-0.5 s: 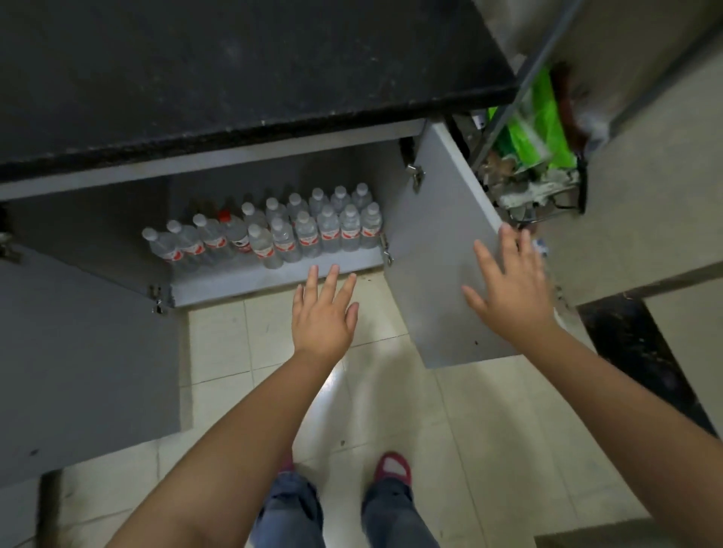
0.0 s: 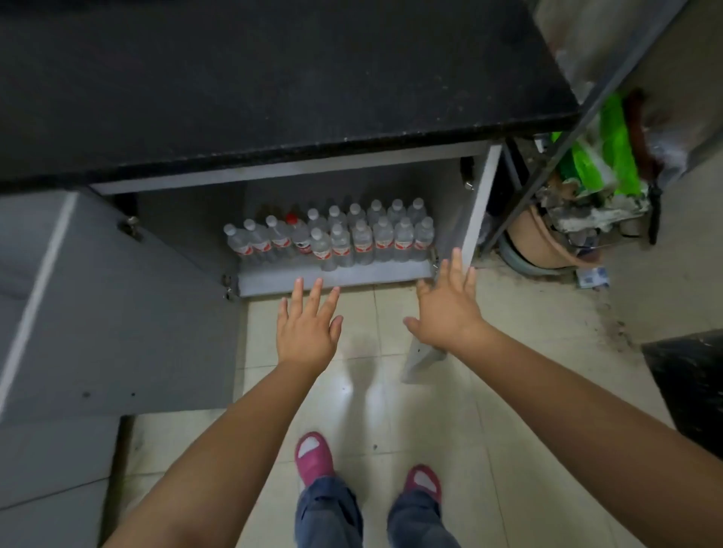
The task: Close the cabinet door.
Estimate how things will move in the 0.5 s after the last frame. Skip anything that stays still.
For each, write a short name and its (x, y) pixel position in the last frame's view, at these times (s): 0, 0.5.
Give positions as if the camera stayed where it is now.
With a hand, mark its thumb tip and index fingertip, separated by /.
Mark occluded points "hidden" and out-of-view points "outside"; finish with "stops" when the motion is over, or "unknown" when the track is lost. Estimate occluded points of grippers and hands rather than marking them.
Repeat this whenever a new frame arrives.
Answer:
gray cabinet door: (454, 266) (373, 222)
gray cabinet door: (124, 316) (78, 303)
left hand: (340, 311)/(334, 280) (95, 289)/(83, 253)
right hand: (402, 309)/(421, 274) (272, 246)/(298, 225)

